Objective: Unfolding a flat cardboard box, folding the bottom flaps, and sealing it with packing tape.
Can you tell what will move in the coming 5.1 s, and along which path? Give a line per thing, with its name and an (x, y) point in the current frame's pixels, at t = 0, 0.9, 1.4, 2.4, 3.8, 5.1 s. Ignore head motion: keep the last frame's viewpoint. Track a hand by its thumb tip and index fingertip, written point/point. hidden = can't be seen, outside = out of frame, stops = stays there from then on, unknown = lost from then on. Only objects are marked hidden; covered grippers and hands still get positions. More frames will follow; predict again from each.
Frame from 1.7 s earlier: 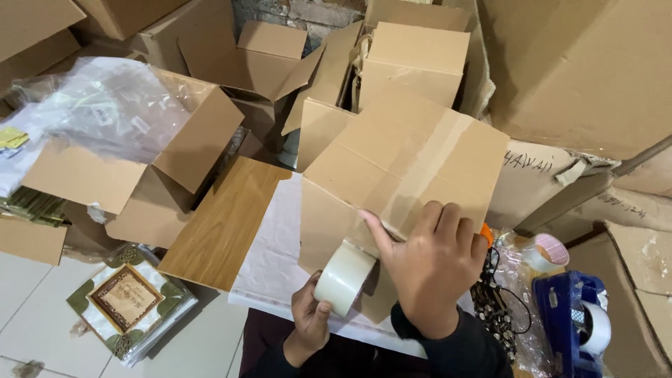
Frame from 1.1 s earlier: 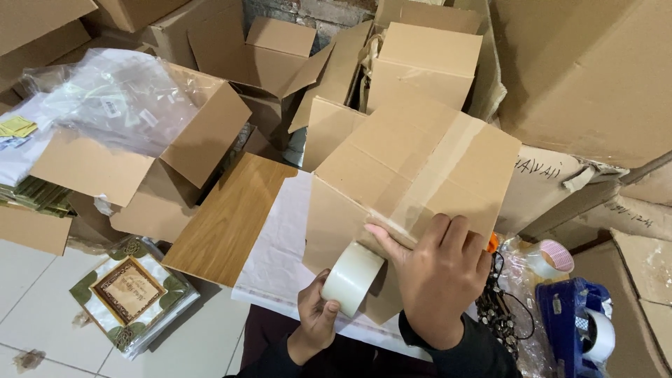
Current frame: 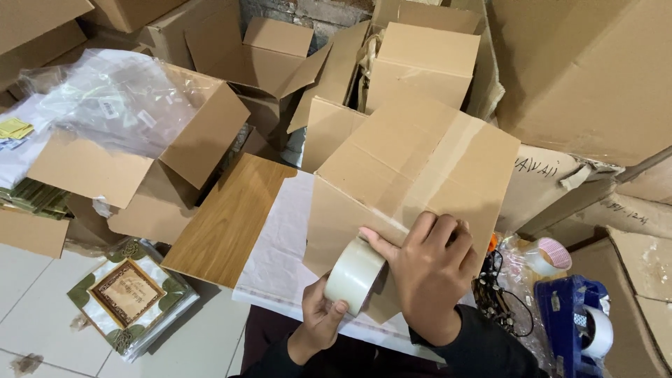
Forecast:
left hand: (342, 303)/(351, 280) (342, 303)/(350, 272) (342, 302)/(348, 273) (336, 303)/(345, 282) (331, 306)/(333, 297) unknown
right hand: (351, 227)/(431, 241) (400, 233)/(439, 242) (377, 215)/(428, 239) (350, 227)/(423, 236) (533, 305)/(565, 298) (502, 265)/(525, 256)

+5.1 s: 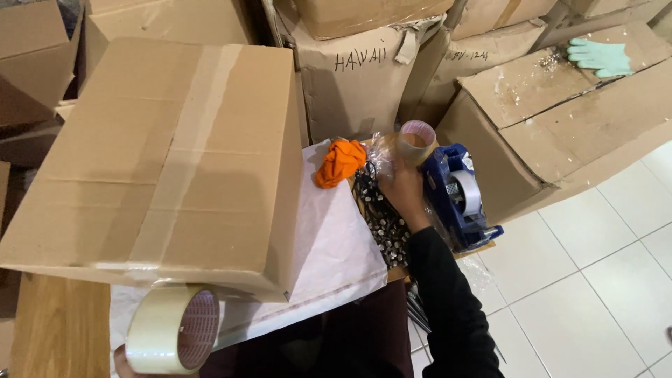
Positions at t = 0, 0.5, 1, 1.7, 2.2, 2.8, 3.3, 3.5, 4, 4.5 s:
clear packing tape roll: hidden hidden hidden (189, 312) (179, 324) (174, 329) (181, 326) stops
red utility knife: hidden (381, 161) (378, 150) (417, 189) (300, 304) (200, 305) (216, 301) (224, 303) (221, 299) (219, 300)
right hand: (376, 176)/(392, 157) (383, 169)/(385, 158) (387, 165)/(391, 155) (424, 225)/(420, 221) (313, 330)/(298, 294) (230, 325)/(219, 297) (264, 305)/(238, 289) (268, 303)/(251, 290) (267, 298)/(251, 289) (269, 300)/(244, 290)

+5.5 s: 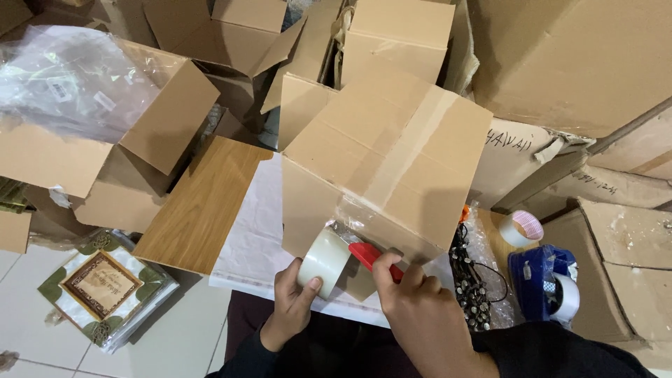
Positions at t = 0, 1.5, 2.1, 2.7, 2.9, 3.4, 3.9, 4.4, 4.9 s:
red utility knife: (372, 258) (376, 254) (383, 256) (362, 266) (362, 268) (361, 247) (357, 247) (356, 248) (360, 244)
left hand: (317, 277)/(308, 287) (317, 277)/(308, 288) (318, 277)/(310, 287) (316, 274)/(314, 263) (317, 251)/(322, 219) (324, 229)/(326, 239) (323, 228)/(327, 241) (322, 228)/(327, 241) (314, 228)/(316, 240)
right hand: (413, 278)/(400, 262) (400, 277)/(412, 268) (410, 282)/(418, 265) (389, 276)/(377, 253) (387, 276)/(365, 250) (389, 258)/(377, 240) (382, 257)/(378, 247) (374, 252)/(384, 249) (391, 260)/(388, 247)

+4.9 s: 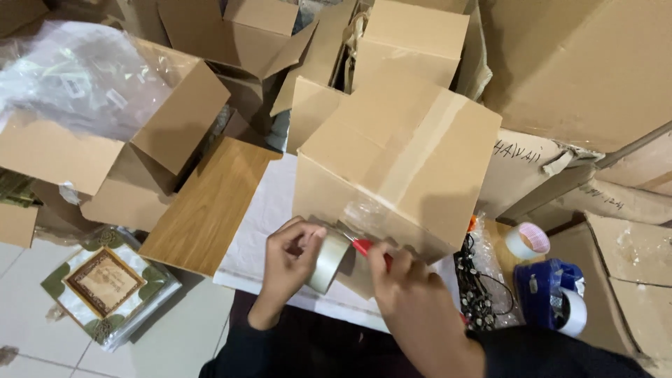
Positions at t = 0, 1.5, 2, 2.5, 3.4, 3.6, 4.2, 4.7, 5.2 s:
clear packing tape roll: (329, 259) (433, 319) (454, 319) (467, 314) (548, 222) (540, 227) (545, 234) stops
red utility knife: (371, 251) (438, 274) (467, 286) (467, 286) (467, 286) (467, 286) (452, 284) (514, 242) (494, 238)
left hand: (325, 233)/(326, 245) (428, 326)/(432, 304) (453, 326)/(451, 300) (462, 338)/(462, 298) (401, 325)/(403, 317) (376, 314)/(379, 307) (315, 277)/(317, 284) (310, 276)/(310, 280) (343, 250)/(337, 236)
right hand: (402, 269)/(399, 256) (444, 289)/(446, 281) (474, 332)/(473, 302) (467, 335)/(496, 336) (547, 216)/(552, 211) (545, 225)/(545, 217) (439, 271)/(451, 271) (496, 241)/(502, 242) (489, 244)/(501, 243)

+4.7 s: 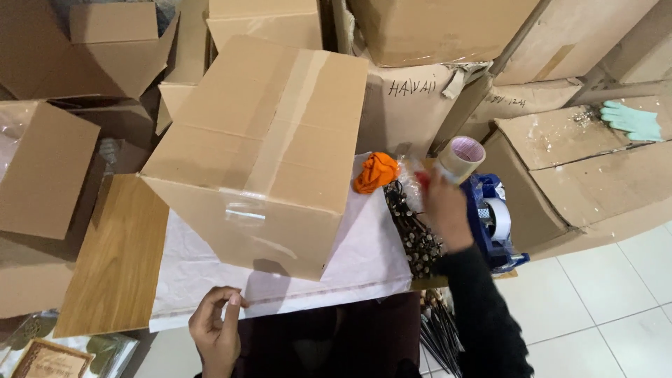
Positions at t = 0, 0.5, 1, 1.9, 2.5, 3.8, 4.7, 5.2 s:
taped cardboard box: (265, 153) (265, 153) (269, 163) (262, 168) (268, 163) (272, 167) (279, 166) (278, 171)
red utility knife: (424, 183) (421, 180) (420, 187) (416, 210) stops
left hand: (235, 295)/(239, 298) (243, 263)/(232, 252) (233, 230)/(236, 229) (227, 238)/(238, 230) (249, 256)/(238, 229) (247, 246)/(220, 219) (171, 229)/(100, 199) (291, 209)/(255, 154)
right hand: (416, 184)/(423, 183) (421, 186)/(432, 180) (347, 193)/(354, 178) (253, 226)/(247, 194) (232, 235)/(256, 187) (242, 226)/(256, 192) (297, 270)/(324, 224) (297, 279)/(318, 240)

